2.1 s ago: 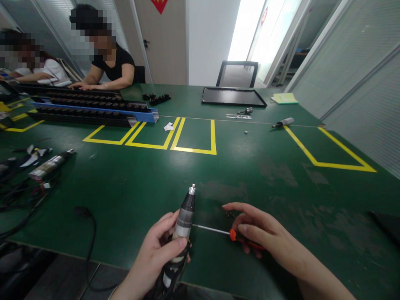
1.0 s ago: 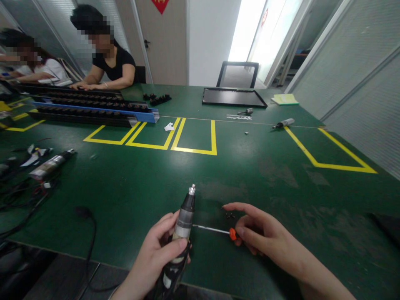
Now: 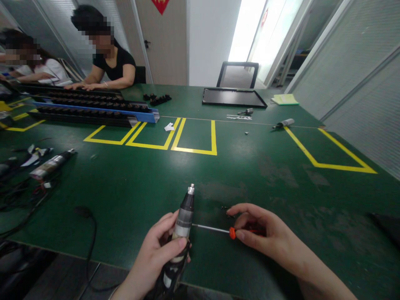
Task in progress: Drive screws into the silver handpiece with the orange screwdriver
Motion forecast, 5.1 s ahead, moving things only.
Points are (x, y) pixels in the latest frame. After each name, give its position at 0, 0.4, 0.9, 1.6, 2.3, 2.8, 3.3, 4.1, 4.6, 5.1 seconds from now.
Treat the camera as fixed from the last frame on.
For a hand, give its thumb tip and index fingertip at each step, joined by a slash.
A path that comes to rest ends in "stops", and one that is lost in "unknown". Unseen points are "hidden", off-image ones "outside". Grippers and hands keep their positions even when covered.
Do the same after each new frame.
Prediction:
right hand: (232, 231)/(227, 216) (231, 230)/(221, 215) (233, 234)/(224, 213) (230, 219)/(223, 221) (231, 240)/(223, 217) (232, 225)/(224, 215) (232, 233)/(226, 215) (235, 238)/(226, 216) (232, 229)/(224, 215) (233, 223)/(223, 206)

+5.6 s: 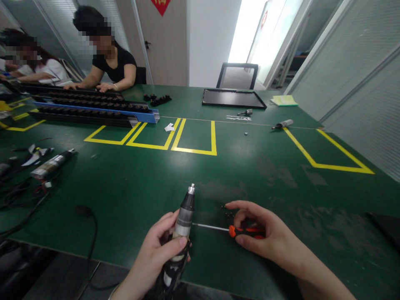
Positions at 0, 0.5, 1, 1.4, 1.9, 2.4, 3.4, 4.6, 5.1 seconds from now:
right hand: (237, 237)/(225, 208) (232, 225)/(222, 208) (233, 232)/(223, 208) (235, 228)/(224, 206) (234, 230)/(225, 216) (234, 238)/(234, 221) (233, 222)/(225, 212) (235, 232)/(227, 212) (233, 222)/(225, 217)

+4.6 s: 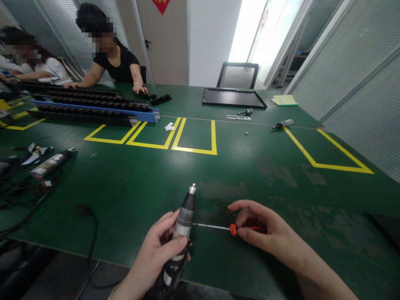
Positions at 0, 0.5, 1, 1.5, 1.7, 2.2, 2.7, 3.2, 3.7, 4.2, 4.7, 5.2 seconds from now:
right hand: (236, 231)/(228, 211) (233, 221)/(225, 217) (235, 238)/(225, 214) (233, 232)/(229, 214) (233, 236)/(229, 215) (232, 230)/(227, 216) (233, 222)/(225, 210) (233, 237)/(229, 208) (233, 229)/(226, 209) (234, 234)/(224, 206) (237, 236)/(227, 204) (239, 223)/(228, 202)

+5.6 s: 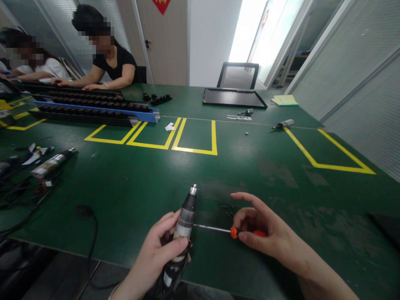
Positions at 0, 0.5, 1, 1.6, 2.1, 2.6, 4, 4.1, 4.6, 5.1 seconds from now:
right hand: (236, 235)/(230, 197) (234, 227)/(224, 209) (234, 234)/(224, 210) (233, 239)/(227, 215) (229, 229)/(224, 216) (233, 241)/(224, 209) (237, 240)/(226, 202) (236, 240)/(224, 201) (234, 233)/(225, 202) (232, 222)/(224, 201)

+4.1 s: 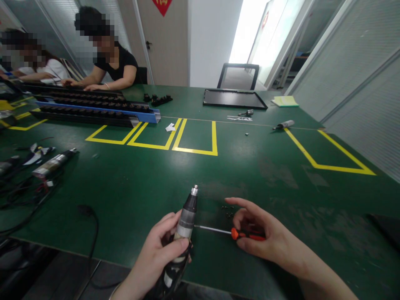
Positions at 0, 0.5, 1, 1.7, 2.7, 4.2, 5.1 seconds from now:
right hand: (236, 240)/(224, 202) (234, 234)/(225, 203) (232, 222)/(225, 202) (234, 224)/(226, 202) (234, 227)/(232, 215) (237, 237)/(229, 211) (235, 229)/(225, 210)

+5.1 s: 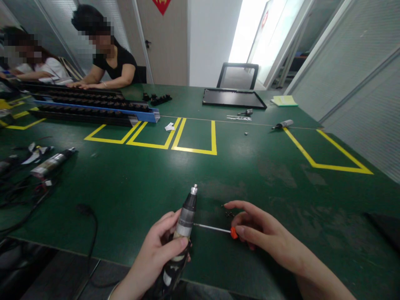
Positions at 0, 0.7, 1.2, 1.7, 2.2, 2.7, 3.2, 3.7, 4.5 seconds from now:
right hand: (234, 228)/(224, 209) (233, 227)/(224, 210) (234, 238)/(229, 217) (232, 228)/(227, 216) (234, 224)/(224, 214) (235, 238)/(227, 209) (230, 230)/(235, 238) stops

